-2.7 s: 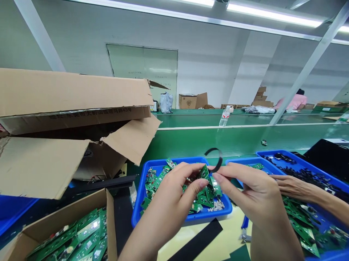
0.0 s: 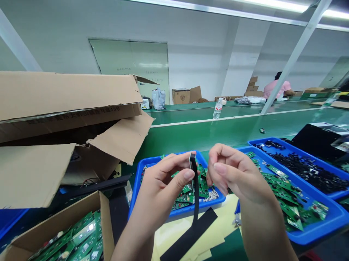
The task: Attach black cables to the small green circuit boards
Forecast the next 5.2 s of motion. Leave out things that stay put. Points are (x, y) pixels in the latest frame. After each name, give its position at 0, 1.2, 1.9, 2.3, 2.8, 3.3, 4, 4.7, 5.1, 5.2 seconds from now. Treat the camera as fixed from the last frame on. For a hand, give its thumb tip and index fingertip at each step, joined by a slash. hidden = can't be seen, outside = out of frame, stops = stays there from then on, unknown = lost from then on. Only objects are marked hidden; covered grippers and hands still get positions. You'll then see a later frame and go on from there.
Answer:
small green circuit board: (190, 162) (197, 166) (192, 180) (191, 178) (190, 167) (194, 170) (198, 168) (199, 169) (196, 168) (192, 163)
thin flat black strip: (196, 192) (210, 192) (211, 156) (217, 162) (209, 165) (199, 157) (202, 147) (211, 147) (214, 159) (204, 171)
left hand: (195, 170)/(199, 155) (200, 173)/(207, 164) (192, 170)/(209, 173) (193, 165)/(207, 161) (194, 164)/(196, 153) (197, 169)/(204, 160) (200, 176)/(203, 159) (200, 175)/(204, 157) (196, 171)/(198, 157) (195, 170)/(196, 154)
right hand: (210, 166)/(210, 168) (199, 167)/(203, 173) (210, 159)/(209, 150) (206, 161)/(203, 163) (199, 164)/(202, 168) (202, 157)/(202, 159) (229, 148)/(231, 133) (210, 168)/(209, 171) (209, 170)/(203, 169) (214, 170)/(207, 168)

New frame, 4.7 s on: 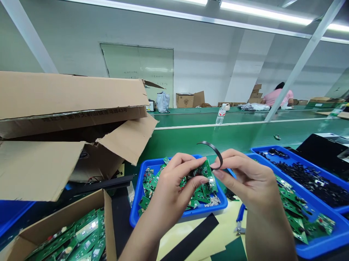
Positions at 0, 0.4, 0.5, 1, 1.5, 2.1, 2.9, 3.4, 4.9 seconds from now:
small green circuit board: (204, 172) (202, 170) (198, 166) (204, 173) (207, 176) (209, 176) (203, 171) (200, 171) (202, 177)
thin flat black strip: (216, 151) (219, 162) (209, 174) (224, 208) (227, 213) (232, 218) (221, 206) (217, 207) (223, 200)
left hand: (206, 177)/(209, 160) (202, 173)/(204, 159) (201, 172)/(202, 157) (200, 177)/(210, 162) (201, 179)/(211, 165) (204, 182)/(212, 165) (200, 176)/(207, 160) (203, 178)/(206, 161) (206, 184)/(206, 182)
right hand: (215, 171)/(215, 174) (214, 173)/(209, 171) (219, 173)/(213, 170) (208, 172)/(209, 182) (210, 174)/(214, 184) (214, 182)/(214, 185) (208, 176)/(212, 182) (205, 175)/(209, 181) (206, 181)/(210, 182)

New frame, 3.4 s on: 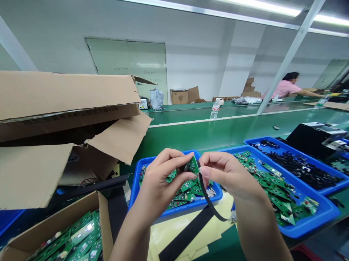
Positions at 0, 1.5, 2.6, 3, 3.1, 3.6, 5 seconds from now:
small green circuit board: (192, 167) (194, 172) (198, 183) (200, 180) (205, 172) hidden hidden
thin flat black strip: (208, 201) (214, 194) (193, 132) (188, 133) (194, 129) hidden (172, 143)
left hand: (195, 173)/(197, 156) (198, 179)/(198, 177) (204, 180)/(201, 174) (205, 170)/(205, 165) (203, 165)/(203, 160) (188, 189)/(187, 184) (202, 175)/(198, 179)
right hand: (196, 171)/(201, 176) (198, 177)/(202, 177) (199, 166)/(204, 137) (200, 161)/(202, 134) (207, 156)/(207, 130) (246, 159)/(244, 149) (192, 175)/(180, 145)

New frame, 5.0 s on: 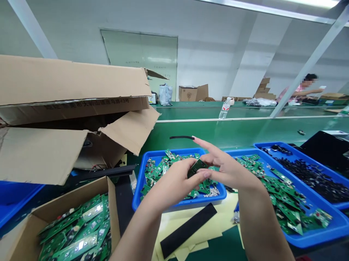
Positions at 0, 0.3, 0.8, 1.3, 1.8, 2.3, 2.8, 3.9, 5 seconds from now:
small green circuit board: (197, 169) (198, 168) (185, 158) (188, 162) (189, 162) (187, 161) (180, 159) stops
thin flat black strip: (182, 137) (198, 134) (207, 161) (205, 160) (204, 159) (201, 157) (198, 156) (199, 155) (196, 163)
left hand: (211, 171)/(205, 175) (204, 169)/(198, 176) (205, 161)/(201, 162) (207, 163)/(195, 174) (207, 163)/(193, 174) (203, 161)/(190, 172) (197, 160)/(187, 170) (198, 160)/(190, 169) (200, 160)/(192, 169)
right hand: (199, 170)/(190, 139) (214, 163)/(207, 138) (215, 171)/(208, 164) (212, 162)/(205, 162) (213, 157)/(205, 160) (212, 155)/(202, 158) (217, 153)/(219, 162) (218, 171)/(217, 177) (221, 176)/(222, 182)

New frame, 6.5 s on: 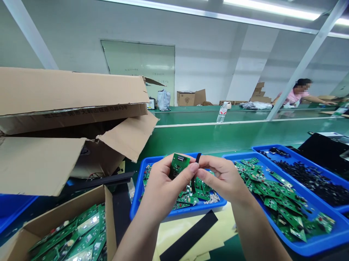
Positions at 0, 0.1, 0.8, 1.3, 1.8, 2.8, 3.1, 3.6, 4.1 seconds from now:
small green circuit board: (179, 165) (180, 166) (191, 178) (189, 174) (198, 174) (199, 172) (199, 174) (202, 177) (207, 187)
thin flat black strip: (195, 173) (196, 172) (218, 188) (222, 193) (212, 190) (211, 189) (211, 187) (210, 178) (214, 173)
left hand: (197, 165)/(195, 166) (198, 165)/(196, 167) (205, 177)/(202, 201) (199, 172)/(200, 162) (198, 176)/(211, 169) (202, 170)/(210, 179) (201, 170)/(200, 191) (203, 171)/(200, 195) (209, 179)/(203, 206)
right hand: (194, 172)/(191, 175) (193, 170)/(192, 175) (216, 182)/(222, 192) (217, 183)/(226, 194) (206, 180)/(218, 194) (206, 179)/(217, 191) (207, 176)/(216, 189) (212, 172)/(216, 178) (221, 166)/(215, 145)

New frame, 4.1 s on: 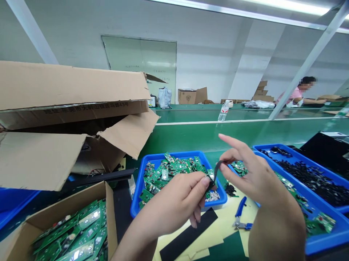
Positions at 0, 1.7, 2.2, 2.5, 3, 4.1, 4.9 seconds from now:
small green circuit board: (208, 184) (203, 162) (204, 164) (200, 162) (201, 161) (207, 162) (206, 161)
thin flat black strip: (216, 170) (213, 148) (215, 149) (216, 151) (220, 176) (211, 167) (208, 158)
left hand: (211, 176)/(204, 203) (200, 170)/(200, 158) (207, 170)/(211, 161) (204, 167)/(209, 156) (196, 165)/(204, 150) (210, 169)/(213, 154) (208, 168)/(216, 148)
right hand: (222, 164)/(217, 142) (212, 158)/(211, 164) (213, 161)/(213, 168) (213, 166)/(205, 167) (215, 167)/(215, 176) (208, 168)/(206, 163) (212, 159)/(208, 163)

